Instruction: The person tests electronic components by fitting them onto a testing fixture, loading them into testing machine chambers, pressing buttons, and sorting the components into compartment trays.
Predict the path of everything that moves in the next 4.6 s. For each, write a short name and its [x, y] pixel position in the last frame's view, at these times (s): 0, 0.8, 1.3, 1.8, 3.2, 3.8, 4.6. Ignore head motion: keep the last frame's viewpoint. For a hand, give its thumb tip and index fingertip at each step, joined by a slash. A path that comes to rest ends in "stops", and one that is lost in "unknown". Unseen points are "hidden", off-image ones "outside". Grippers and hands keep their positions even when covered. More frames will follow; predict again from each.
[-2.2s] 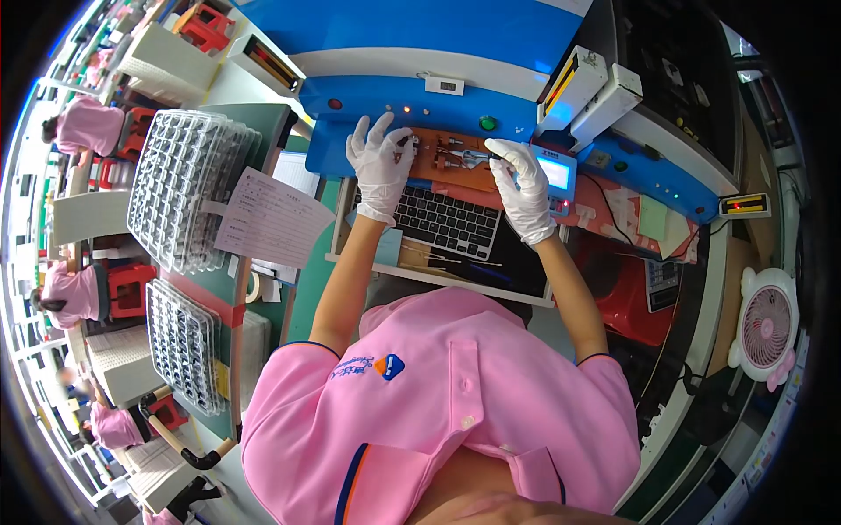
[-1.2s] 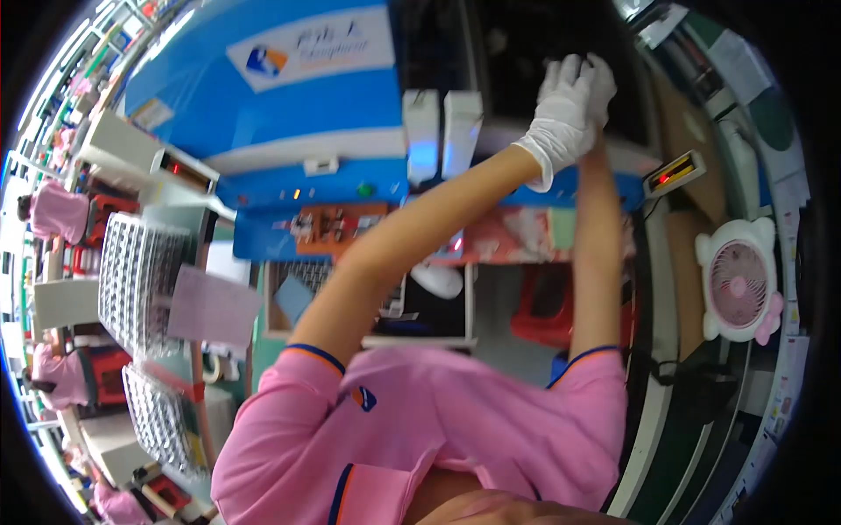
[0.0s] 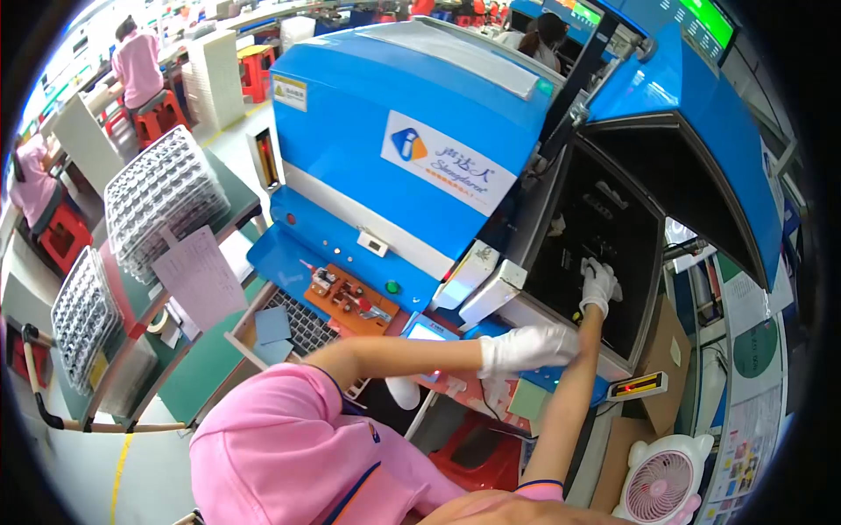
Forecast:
small black electronic component: [325, 276] [325, 276] [325, 276] [325, 276] [325, 276] [327, 269] [348, 284]
small black electronic component: [572, 346] [495, 351] [236, 221] [129, 172] hidden hidden hidden
small black electronic component: hidden hidden hidden hidden [84, 271] [311, 254] [327, 275]
left hand: [561, 364]/[575, 354] [479, 367]/[501, 349] [237, 233]/[242, 217] [137, 165]/[130, 165] [95, 277]/[92, 264] [307, 260]/[311, 246] [327, 274]/[332, 262]
right hand: [588, 268]/[596, 255] [575, 386]/[599, 385] [383, 356]/[386, 331] [375, 317]/[371, 292] [347, 296]/[343, 281] [322, 274]/[326, 264] [348, 295]/[346, 282]

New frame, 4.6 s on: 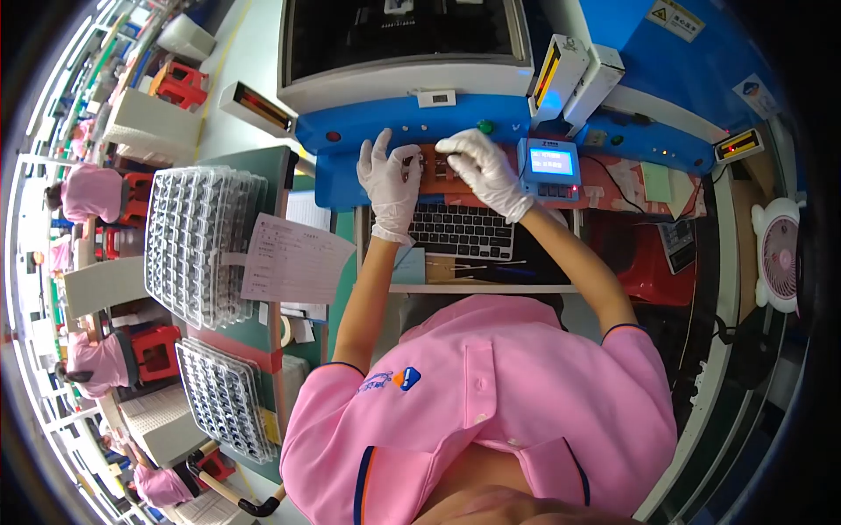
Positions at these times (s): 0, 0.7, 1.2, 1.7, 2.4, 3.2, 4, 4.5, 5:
small black electronic component: [444, 152] outside outside outside outside hidden hidden hidden hidden
small black electronic component: outside outside outside [348, 18] [374, 121] [140, 248] [113, 301] hidden hidden
left hand: [412, 158]/[409, 143] [400, 3]/outside outside [344, 27]/[351, 22] [381, 118]/[379, 123] [133, 233]/[134, 241] [121, 296]/[104, 295] [190, 399]/[193, 399] [191, 397]/[180, 398]
right hand: [452, 163]/[443, 151] outside outside outside [487, 129]/[493, 118] [488, 139]/[481, 134] [493, 136]/[483, 128] [451, 178]/[430, 164] [449, 170]/[433, 155]

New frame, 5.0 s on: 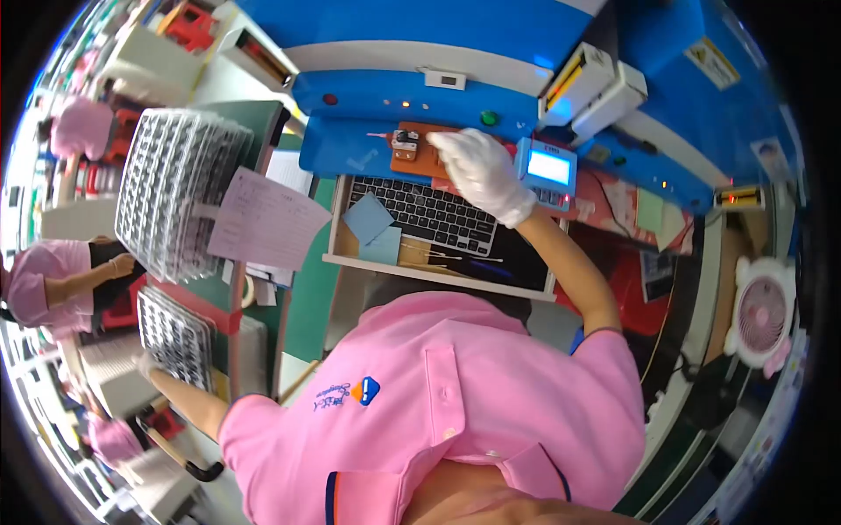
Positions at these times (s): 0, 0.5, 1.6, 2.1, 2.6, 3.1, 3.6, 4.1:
small black electronic component: [405, 139] [403, 138] [489, 133] [537, 155] [565, 159] [559, 159] [623, 148] hidden
small black electronic component: [139, 358] [90, 331] [407, 137] stops
left hand: [147, 349]/[137, 350] [94, 321]/[89, 316] [408, 140]/[412, 128] [408, 139]/[413, 128] [410, 142]/[415, 129] [413, 155]/[416, 134] [528, 186]/[546, 170] [685, 90]/[680, 70]
right hand: [444, 154]/[431, 135] [404, 148]/[399, 140] [480, 139]/[477, 120] [525, 155]/[526, 142] [575, 155]/[576, 146] [568, 155]/[572, 145] [625, 150]/[627, 141] [709, 83]/[705, 79]

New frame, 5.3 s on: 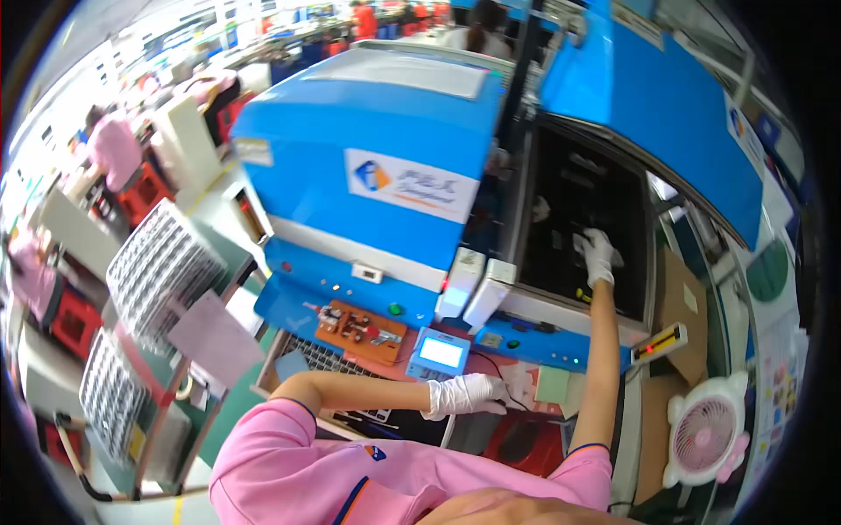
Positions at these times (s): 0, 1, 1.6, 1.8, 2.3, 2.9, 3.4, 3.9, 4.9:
small black electronic component: [501, 392] [503, 346] [380, 375] [196, 298] [119, 288] [118, 285] [114, 277] [118, 278] hidden
left hand: [505, 409]/[512, 398] [492, 364]/[504, 350] [383, 403]/[398, 388] [202, 302]/[200, 299] [120, 284]/[114, 282] [119, 287]/[116, 287] [114, 286]/[114, 284] [116, 299]/[114, 286] [87, 340]/[65, 325]
right hand: [580, 238]/[580, 231] [604, 362]/[627, 356] [458, 366]/[484, 334] [391, 365]/[381, 329] [375, 356]/[363, 314] [379, 352]/[362, 312] [381, 346]/[367, 312] [384, 343]/[371, 316] [389, 332]/[383, 299]

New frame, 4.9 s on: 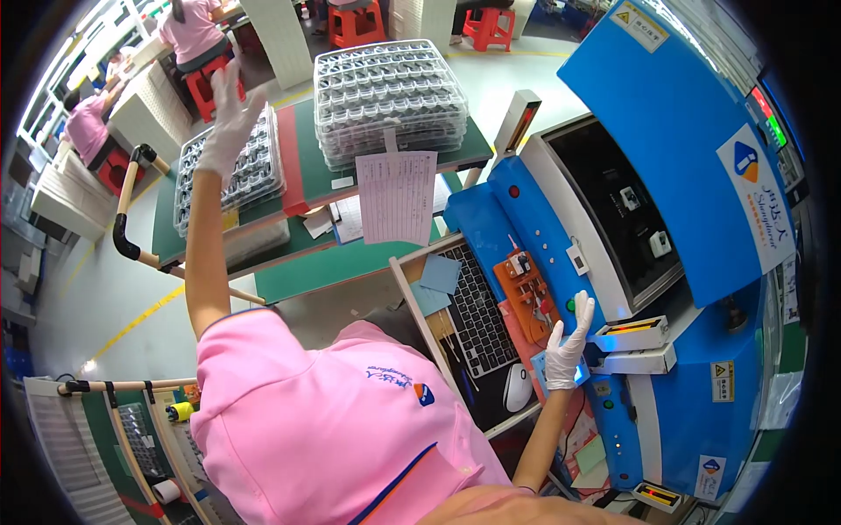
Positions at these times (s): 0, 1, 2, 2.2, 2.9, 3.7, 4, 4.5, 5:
small black electronic component: [518, 264] [518, 264] [552, 290] [561, 313] [566, 333] [631, 206] [653, 209] [656, 225] [656, 229]
small black electronic component: hidden [227, 149] [523, 253] [528, 264] [521, 249] [515, 261] [515, 261] hidden hidden
left hand: [260, 99]/[240, 69] [234, 151]/[229, 151] [524, 263]/[535, 259] [521, 275]/[532, 270] [522, 267]/[533, 262] [606, 190]/[605, 194] [652, 188]/[631, 204] [643, 207]/[648, 199] [634, 211]/[642, 202]
right hand: [562, 322]/[588, 297] [560, 317]/[558, 297] [543, 284]/[546, 270] [553, 309]/[557, 296] [556, 330]/[562, 319] [627, 205]/[629, 190] [646, 193]/[645, 192] [650, 214]/[655, 212] [650, 222]/[655, 218]

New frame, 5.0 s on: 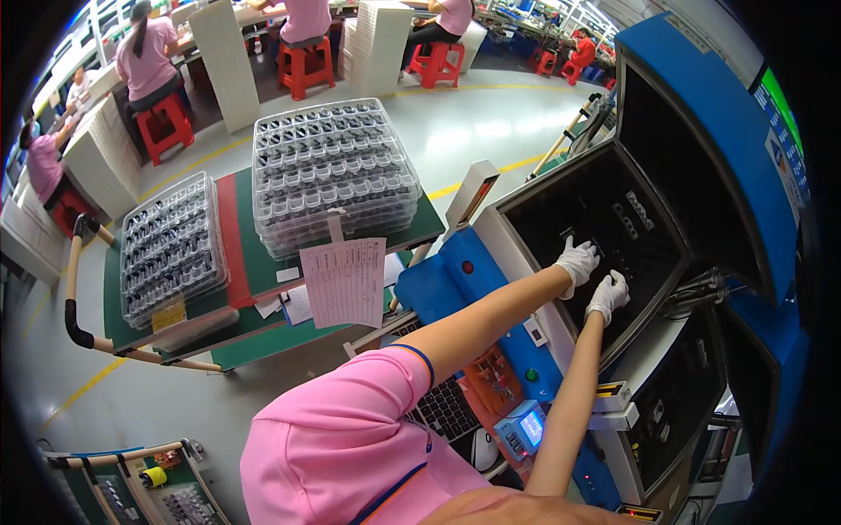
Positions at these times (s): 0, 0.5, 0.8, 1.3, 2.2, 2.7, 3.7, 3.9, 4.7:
small black electronic component: [590, 251] [599, 245] [602, 241] [601, 243] [600, 244] [600, 245] [599, 239] [606, 239] [494, 294]
small black electronic component: [614, 277] [605, 264] [605, 258] [604, 257] [605, 256] [605, 257] [600, 254] [599, 255] [593, 259]
left hand: [591, 270]/[599, 259] [601, 252]/[600, 248] [603, 254]/[605, 245] [606, 253]/[602, 249] [607, 255]/[601, 249] [608, 256]/[602, 251] [605, 248]/[598, 243] [613, 243]/[608, 238] [509, 303]/[506, 302]
right hand: [608, 275]/[613, 270] [600, 264]/[606, 259] [597, 258]/[601, 252] [600, 252]/[597, 252] [607, 251]/[603, 253] [608, 251]/[604, 254] [594, 250]/[593, 253] [593, 257]/[599, 248] [531, 375]/[544, 377]

